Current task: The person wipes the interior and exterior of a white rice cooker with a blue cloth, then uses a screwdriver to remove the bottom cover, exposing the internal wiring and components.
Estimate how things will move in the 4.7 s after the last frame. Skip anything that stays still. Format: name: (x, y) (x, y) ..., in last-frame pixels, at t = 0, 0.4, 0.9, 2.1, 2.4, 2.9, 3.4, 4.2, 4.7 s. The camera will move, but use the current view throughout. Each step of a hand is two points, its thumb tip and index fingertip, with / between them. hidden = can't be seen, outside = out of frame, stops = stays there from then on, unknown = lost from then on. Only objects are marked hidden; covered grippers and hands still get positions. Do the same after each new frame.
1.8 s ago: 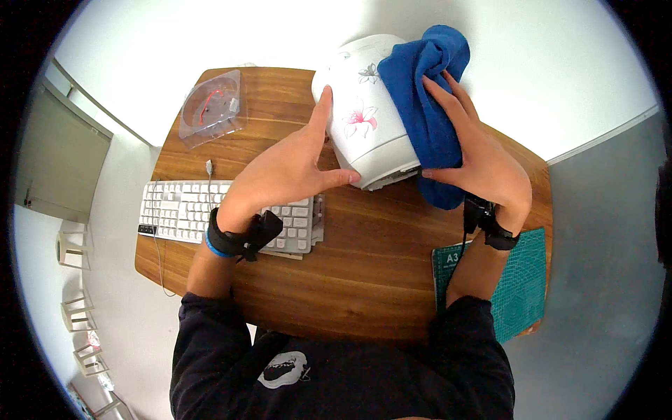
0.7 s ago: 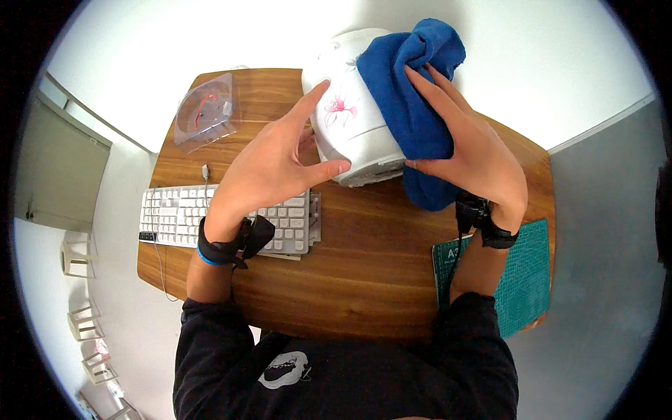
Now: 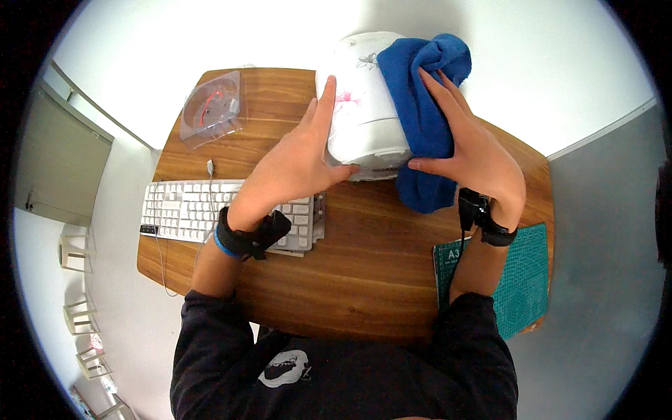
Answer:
white floral rice cooker: (368, 102) (381, 87) (376, 101) (340, 95) (349, 102) (387, 102) (379, 106) (386, 109) (388, 110)
blue cloth: (424, 113) (445, 123) (412, 82) (391, 102) (397, 103) (441, 88) (408, 91) (409, 92) (419, 79)
round vented rice cooker bottom cover: (373, 155) (382, 144) (375, 148) (324, 141) (340, 153) (389, 163) (385, 163) (387, 164) (391, 163)
left hand: (350, 165)/(330, 77) (346, 141)/(364, 88) (351, 135)/(363, 94) (290, 116)/(312, 69) (303, 124)/(337, 87) (341, 159)/(388, 112) (335, 153)/(397, 117) (334, 156)/(393, 127) (343, 153)/(394, 126)
right hand: (413, 161)/(419, 68) (441, 156)/(441, 78) (449, 129)/(397, 103) (432, 152)/(380, 106) (440, 146)/(386, 104) (460, 123)/(435, 77) (461, 144)/(405, 105) (464, 140)/(413, 98) (457, 127)/(437, 82)

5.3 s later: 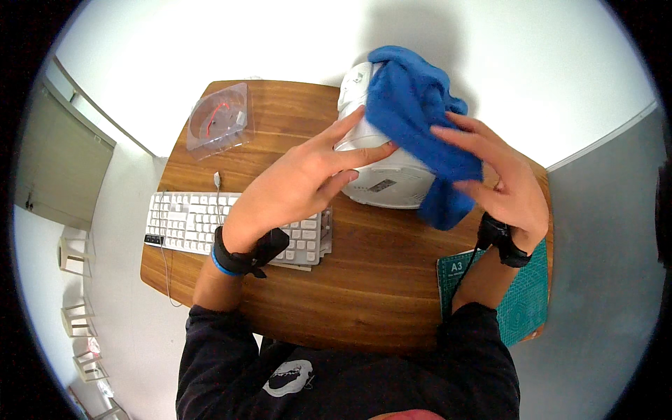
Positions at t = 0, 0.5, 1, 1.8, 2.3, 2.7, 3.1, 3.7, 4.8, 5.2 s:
white floral rice cooker: (386, 130) (380, 132) (374, 126) (382, 104) stops
blue cloth: (422, 124) (406, 126) (403, 114) (435, 108) (454, 130) (434, 175) (439, 155) (431, 170) (479, 113) (438, 162)
round vented rice cooker bottom cover: (388, 184) (373, 182) (383, 171) (410, 145) (422, 136) (425, 133) (424, 131) (422, 131) (424, 126) (429, 126)
left hand: (352, 175)/(393, 151) (355, 174)/(382, 157) (343, 176)/(388, 135) (384, 138)/(404, 104) (377, 144)/(415, 99) (380, 145)/(422, 98) (377, 144)/(415, 100) (374, 147)/(411, 100) (352, 129)/(357, 65) (336, 125)/(331, 62)
right hand: (457, 185)/(436, 133) (430, 184)/(401, 124) (431, 158)/(426, 105) (466, 125)/(472, 112) (460, 129)/(471, 115) (438, 149)/(446, 143) (448, 154)/(451, 114) (442, 169)/(443, 142) (500, 107)/(514, 98) (439, 126)/(457, 93)

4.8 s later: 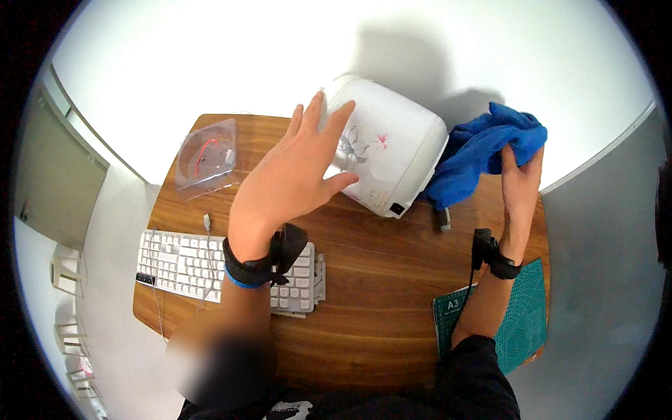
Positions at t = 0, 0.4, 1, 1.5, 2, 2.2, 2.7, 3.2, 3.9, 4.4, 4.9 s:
blue cloth: (478, 150) (436, 206) (436, 206) (436, 206) (436, 206) (436, 206) (436, 206) (436, 206) (433, 184) (437, 186) (453, 195)
grey-handled screwdriver: (442, 216) (442, 216) (442, 216) (442, 216) (442, 216) (442, 216) (442, 216) (442, 216) (442, 216) (473, 201) (501, 185)
round vented rice cooker bottom cover: (422, 170) (427, 167) (436, 161) (433, 160) (433, 156) (427, 158) (421, 161) (425, 158) (424, 155) (423, 155) (428, 152)
left hand: (347, 174)/(351, 105) (330, 168)/(325, 100) (330, 169)/(322, 108) (333, 157)/(325, 98) (345, 166)/(331, 93) (339, 159)/(326, 94) (325, 158)/(321, 90) (327, 160)/(322, 93) (329, 162)/(319, 93) (336, 164)/(337, 94) (349, 175)/(375, 117)
right hand: (499, 141)/(512, 130) (436, 165)/(455, 129) (416, 194)/(443, 127) (417, 194)/(440, 117) (422, 189)/(438, 114) (417, 195)/(434, 116) (414, 203)/(436, 122) (422, 185)/(444, 123) (435, 210)/(443, 187) (446, 208)/(449, 177) (486, 172)/(486, 173)

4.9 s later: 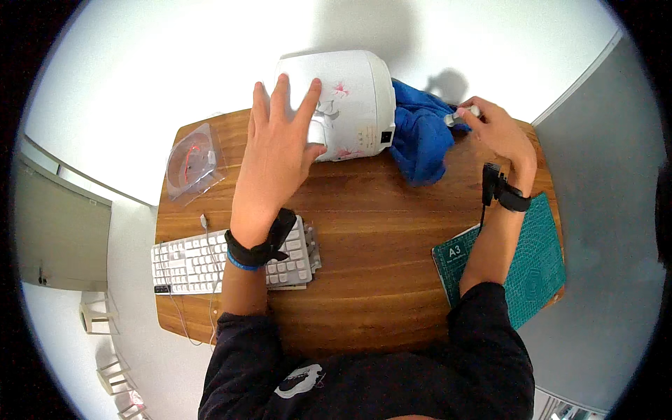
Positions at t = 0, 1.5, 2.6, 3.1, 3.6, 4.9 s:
grey-handled screwdriver: (461, 117) (462, 118) (429, 174) (457, 142) (439, 163) (447, 134)
right hand: (458, 111)/(461, 112) (416, 124)/(445, 108) (370, 147)/(393, 155) (429, 118)/(436, 132) (389, 145)/(410, 157) (399, 115)/(405, 120)

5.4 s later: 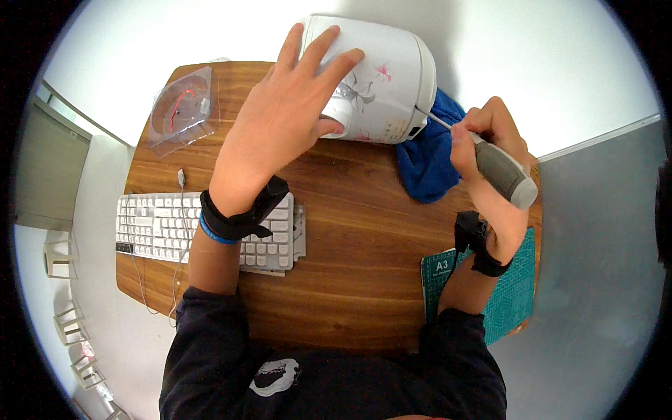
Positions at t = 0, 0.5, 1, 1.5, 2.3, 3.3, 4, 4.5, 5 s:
white floral rice cooker: (363, 79) (362, 80) (362, 79) (362, 80) hidden (362, 78) (357, 85) (352, 92) (348, 99)
grey-handled screwdriver: (488, 159) (484, 168) (481, 175) (493, 165) (463, 167) (467, 140) (448, 129) (420, 162) (420, 162)
round vented rice cooker bottom cover: (427, 86) (427, 86) (426, 87) (427, 87) hidden (427, 85) (423, 91) (423, 98) (422, 105)
right hand: (448, 125)/(469, 136) (447, 155)/(467, 146) (446, 164)/(462, 151) (445, 145)/(463, 138) (433, 148)/(445, 134) (431, 119)/(445, 106) (447, 126)/(444, 111) (425, 126)/(424, 99) (404, 128)/(427, 64)

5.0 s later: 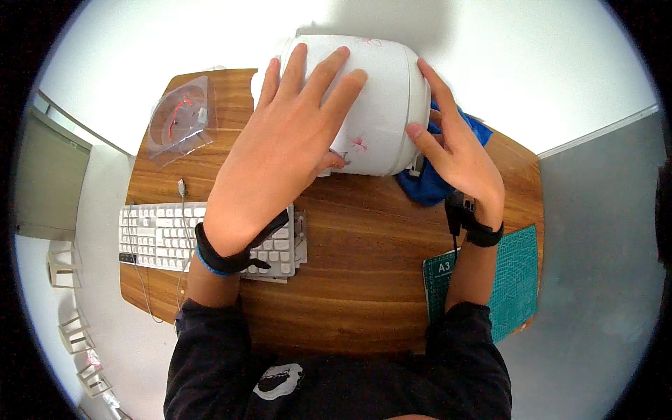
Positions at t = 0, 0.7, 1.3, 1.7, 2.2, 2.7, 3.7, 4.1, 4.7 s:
white floral rice cooker: (344, 105) (344, 104) (343, 106) (341, 99) (329, 99) (331, 98) (330, 101) stops
blue cloth: (433, 176) (433, 176) (433, 176) (433, 176) (433, 176) (433, 176) (433, 176) (433, 176) (438, 110)
round vented rice cooker bottom cover: (419, 108) (417, 112) (417, 116) (414, 108) (422, 107) (425, 108) (414, 154) (411, 169) (411, 175)
left hand: (328, 144)/(361, 74) (321, 144)/(378, 66) (314, 146)/(372, 69) (317, 137)/(373, 62) (307, 134)/(362, 60) (304, 136)/(360, 61) (278, 127)/(343, 62) (272, 122)/(330, 61) (291, 116)/(328, 63)
right hand: (402, 132)/(423, 66) (401, 156)/(416, 67) (391, 176)/(414, 72) (393, 166)/(410, 68) (439, 150)/(442, 73) (453, 127)/(459, 75) (428, 192)/(436, 178) (388, 231)/(391, 216) (471, 136)/(460, 126)

